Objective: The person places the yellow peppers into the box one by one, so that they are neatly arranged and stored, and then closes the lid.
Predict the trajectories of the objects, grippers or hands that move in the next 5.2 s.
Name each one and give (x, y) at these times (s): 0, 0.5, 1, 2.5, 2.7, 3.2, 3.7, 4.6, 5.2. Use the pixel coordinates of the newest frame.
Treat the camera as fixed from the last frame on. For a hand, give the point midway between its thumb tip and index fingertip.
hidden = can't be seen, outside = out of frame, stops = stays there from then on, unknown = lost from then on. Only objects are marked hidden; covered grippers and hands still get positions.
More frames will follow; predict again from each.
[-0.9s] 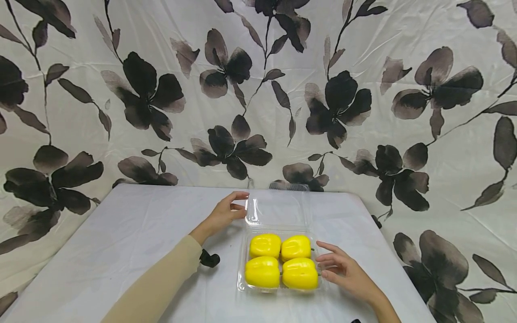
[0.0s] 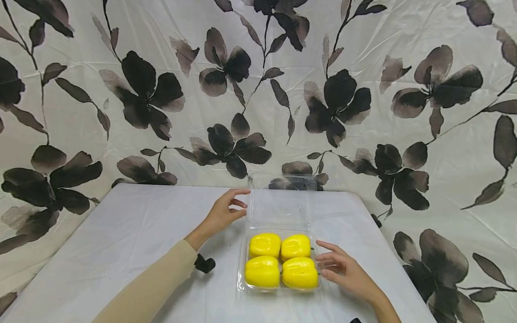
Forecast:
clear plastic clamshell box: (279, 235) (280, 235) (280, 236) (282, 248) (282, 250) (282, 253) (283, 254) stops
left hand: (241, 201) (240, 201) (239, 201) (238, 225) (239, 229) (238, 240) (237, 249) (233, 263) (236, 262)

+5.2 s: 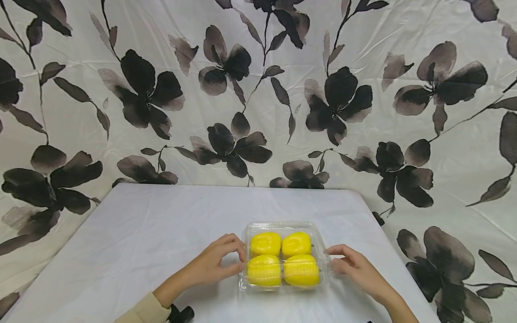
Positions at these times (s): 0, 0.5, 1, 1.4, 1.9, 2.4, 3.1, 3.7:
right hand: (320, 253) (317, 256) (317, 262) (315, 263) (314, 262) stops

